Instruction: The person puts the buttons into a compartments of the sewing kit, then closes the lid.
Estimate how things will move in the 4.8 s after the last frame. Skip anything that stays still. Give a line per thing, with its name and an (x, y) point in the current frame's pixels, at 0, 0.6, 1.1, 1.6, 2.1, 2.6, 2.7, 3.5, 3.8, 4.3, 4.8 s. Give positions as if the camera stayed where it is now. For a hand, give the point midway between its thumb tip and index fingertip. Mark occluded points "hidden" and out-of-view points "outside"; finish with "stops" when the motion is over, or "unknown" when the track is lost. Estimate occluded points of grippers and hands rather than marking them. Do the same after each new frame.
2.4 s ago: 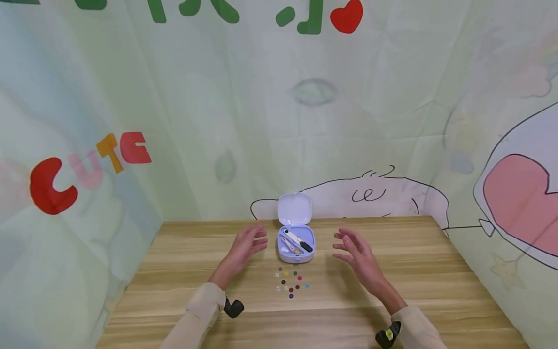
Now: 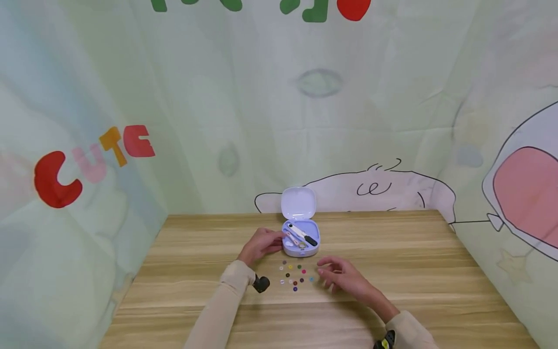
right hand: (306, 266) (300, 278) (301, 281) (302, 282) (301, 285) (306, 270) (307, 264) (304, 225) (301, 217) stops

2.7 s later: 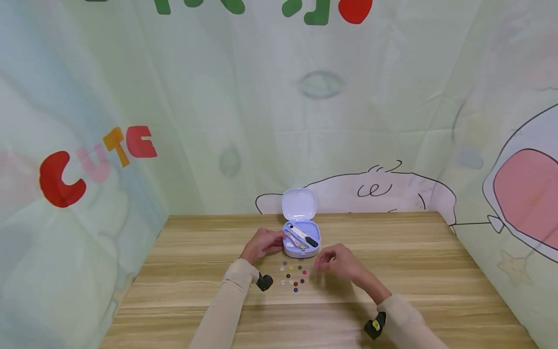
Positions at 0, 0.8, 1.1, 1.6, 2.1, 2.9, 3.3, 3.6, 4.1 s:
right hand: (307, 265) (305, 225) (302, 218) (300, 217) (300, 220) (304, 225) (297, 239) (294, 255) (293, 267)

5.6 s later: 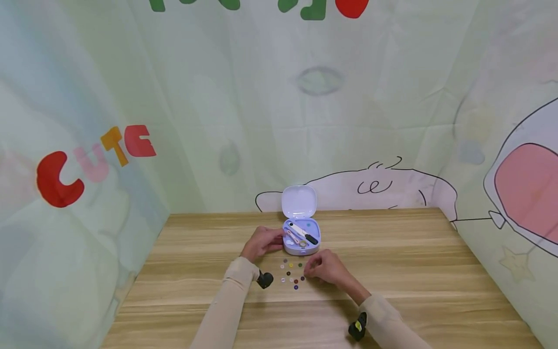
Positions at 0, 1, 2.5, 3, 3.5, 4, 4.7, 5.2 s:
right hand: (294, 271) (299, 230) (302, 220) (306, 223) (308, 230) (296, 251) (291, 271) (290, 276)

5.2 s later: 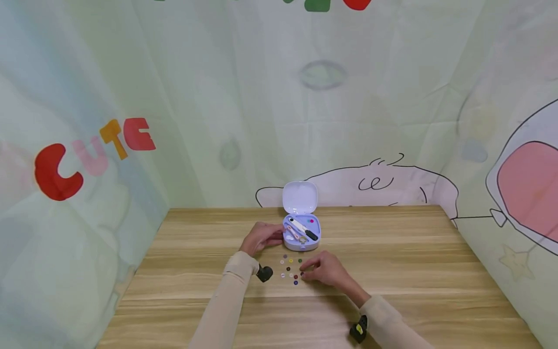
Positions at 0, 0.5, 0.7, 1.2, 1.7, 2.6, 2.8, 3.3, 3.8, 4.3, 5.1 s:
dark purple button: (302, 273) (302, 273) (302, 274) hidden hidden hidden hidden hidden hidden hidden (313, 224)
right hand: (290, 272) (291, 272) (291, 273) (292, 274) (292, 275) (301, 246) (302, 234) (303, 217) stops

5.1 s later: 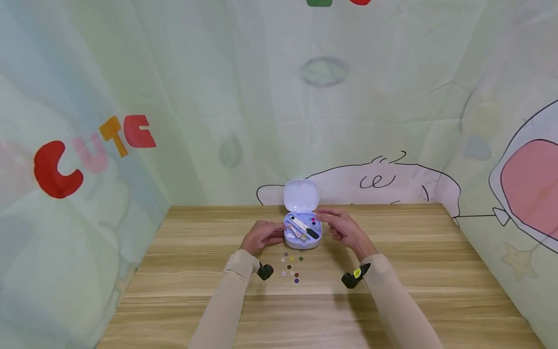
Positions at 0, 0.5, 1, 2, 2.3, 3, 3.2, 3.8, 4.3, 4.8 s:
right hand: (306, 213) (302, 219) (296, 235) (290, 257) (290, 259) (291, 260) (292, 261) (292, 263) (294, 257) (296, 242)

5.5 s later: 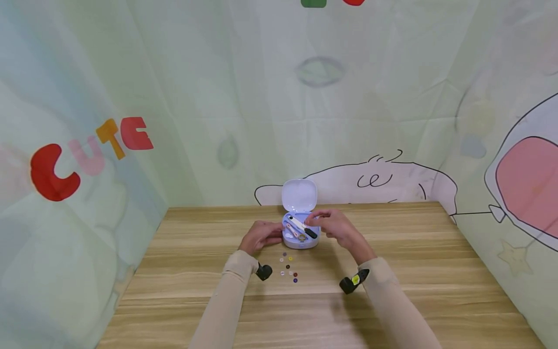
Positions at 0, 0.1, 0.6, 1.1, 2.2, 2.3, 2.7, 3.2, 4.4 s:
right hand: (296, 221) (297, 219) (299, 209) (301, 209) (302, 210) (302, 210) (301, 211) (298, 218) (283, 259)

